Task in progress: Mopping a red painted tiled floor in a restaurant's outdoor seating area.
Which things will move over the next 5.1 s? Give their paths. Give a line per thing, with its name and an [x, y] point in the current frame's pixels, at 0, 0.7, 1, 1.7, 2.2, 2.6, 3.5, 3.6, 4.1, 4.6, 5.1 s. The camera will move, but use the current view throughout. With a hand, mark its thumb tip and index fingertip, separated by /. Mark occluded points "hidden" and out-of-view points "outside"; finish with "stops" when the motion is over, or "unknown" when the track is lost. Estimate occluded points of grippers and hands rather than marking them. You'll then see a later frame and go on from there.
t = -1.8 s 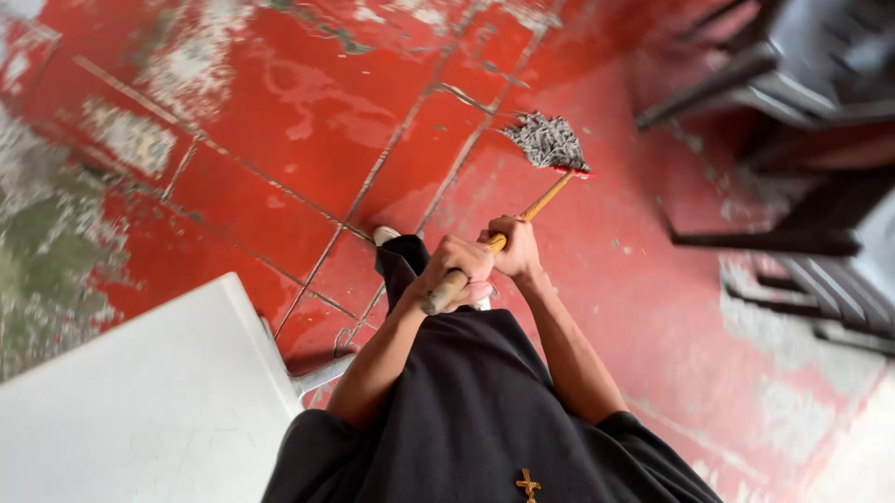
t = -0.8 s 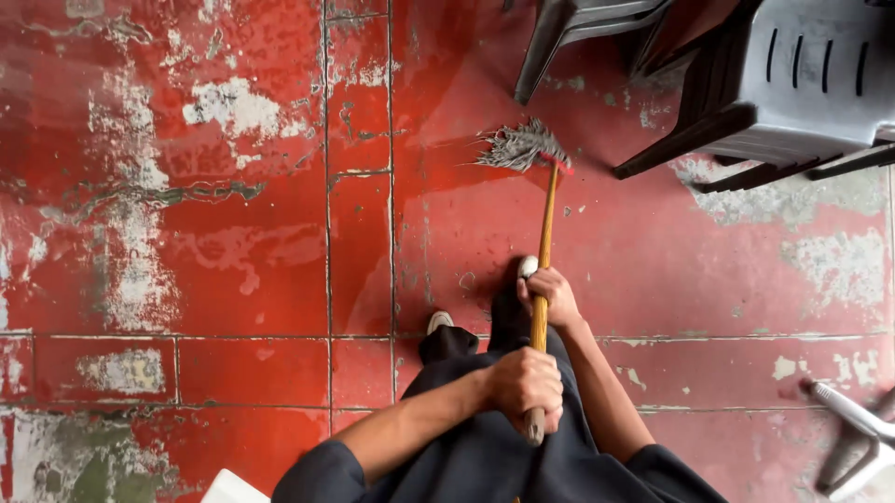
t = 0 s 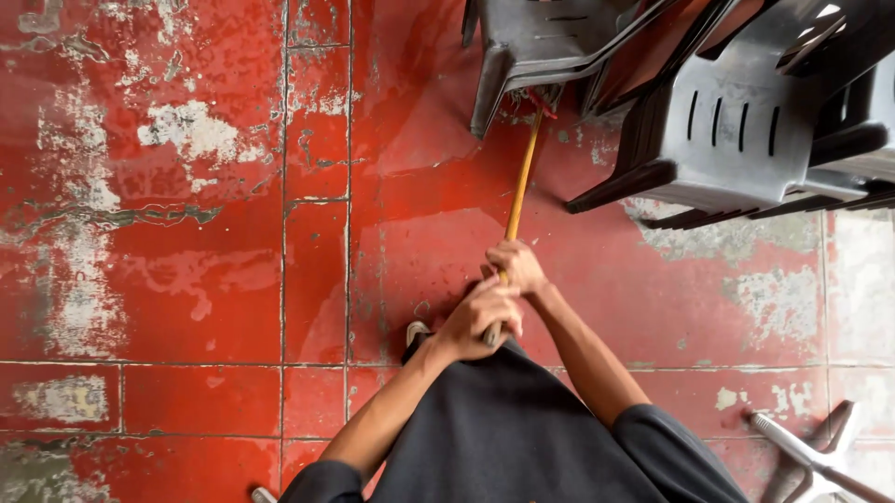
string mop with wooden handle: [516, 212] [533, 172] [562, 161] [546, 209] [573, 150] [575, 185] [587, 304] [577, 292] [446, 247] [214, 227] [317, 100]
left hand: [505, 327]/[508, 330] [527, 249]/[520, 254] [578, 247]/[566, 259] [616, 326]/[595, 344] [648, 249]/[624, 253] [648, 283]/[615, 299] [621, 428]/[592, 428] [603, 397]/[574, 403] [397, 333]/[382, 341] [128, 327]/[117, 338] [265, 160]/[252, 173]
right hand: [484, 275]/[496, 267] [518, 229]/[513, 202] [543, 211]/[543, 193] [544, 274]/[547, 269] [570, 206]/[570, 194] [555, 229]/[566, 226] [549, 322]/[564, 313] [542, 316]/[561, 308] [421, 266]/[433, 266] [247, 260]/[259, 254] [333, 162]/[342, 159]

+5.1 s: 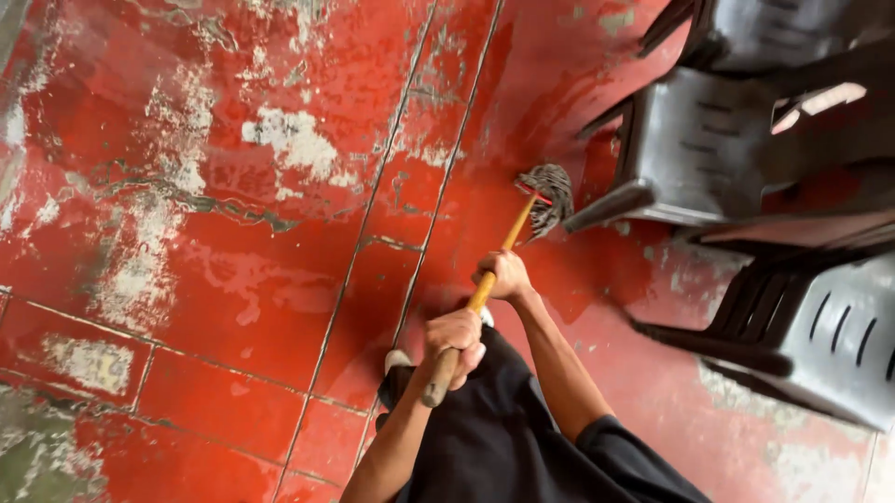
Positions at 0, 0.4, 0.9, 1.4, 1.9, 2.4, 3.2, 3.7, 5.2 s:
string mop with wooden handle: [508, 245] [546, 215] [396, 311] [469, 184] [530, 43] [479, 129] [255, 435] outside outside
left hand: [481, 341]/[463, 348] [531, 318]/[518, 319] [368, 440]/[349, 454] [461, 271]/[454, 276] [531, 103]/[525, 110] [469, 223]/[465, 222] outside outside outside
right hand: [477, 276]/[487, 276] [520, 239]/[523, 235] [367, 401]/[373, 389] [440, 254]/[450, 252] [519, 146]/[538, 112] [459, 190]/[450, 181] [291, 443]/[279, 446] outside outside

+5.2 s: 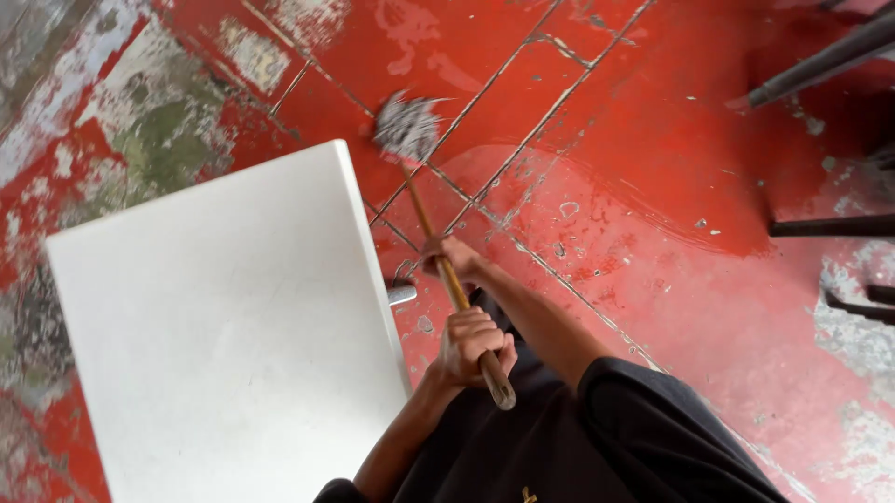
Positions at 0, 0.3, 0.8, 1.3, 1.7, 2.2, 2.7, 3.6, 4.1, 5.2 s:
string mop with wooden handle: [432, 238] [492, 269] [744, 398] [757, 441] [671, 420] [791, 407] outside outside outside outside
left hand: [508, 340]/[481, 352] [578, 387]/[546, 397] outside outside outside outside outside outside outside outside
right hand: [425, 269]/[430, 266] [472, 296]/[483, 294] [681, 387]/[691, 392] [670, 414]/[689, 430] [602, 398]/[608, 404] [681, 394]/[691, 409] [886, 396]/outside [796, 460]/[812, 469] outside outside

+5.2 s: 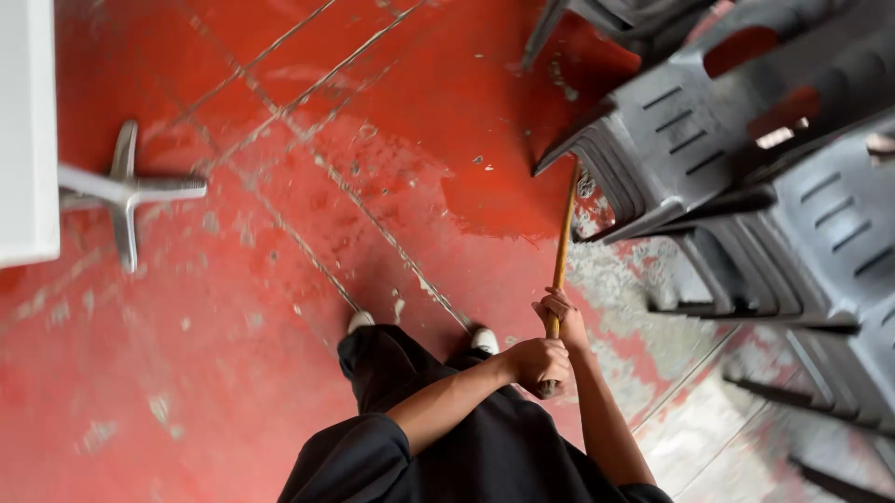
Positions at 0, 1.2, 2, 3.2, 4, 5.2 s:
string mop with wooden handle: [559, 268] [452, 326] [208, 402] [364, 165] [329, 364] [319, 185]
left hand: [561, 380]/[549, 379] [435, 426]/[416, 447] outside [363, 218]/[362, 234] [406, 473]/[408, 502] [397, 226]/[398, 234]
right hand: [535, 305]/[543, 305] [423, 317]/[445, 320] [259, 414]/[271, 395] [378, 196]/[384, 191] [370, 385]/[381, 371] [354, 226]/[346, 217]

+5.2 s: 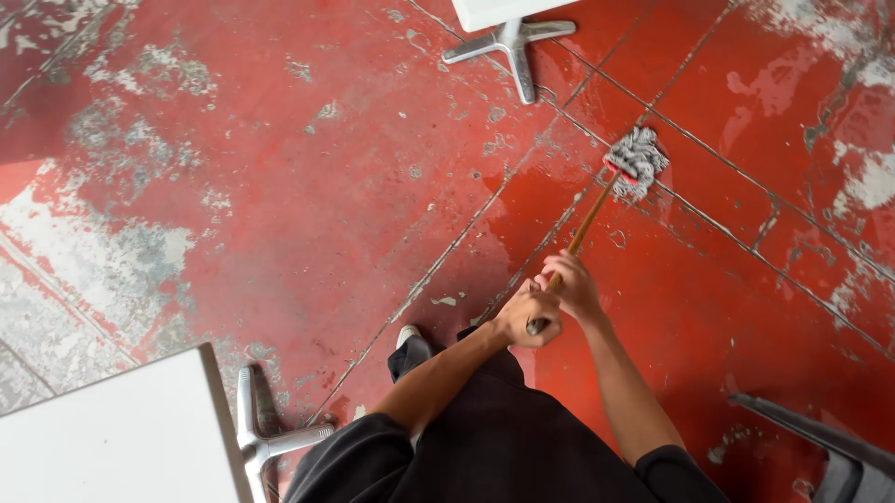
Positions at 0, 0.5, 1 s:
string mop with wooden handle: [575, 243] [451, 288] [484, 248]
left hand: [551, 328]/[543, 331] [405, 383]/[394, 387] [436, 334]/[430, 339]
right hand: [539, 278]/[546, 268] [402, 332]/[424, 335] [434, 301]/[451, 301]

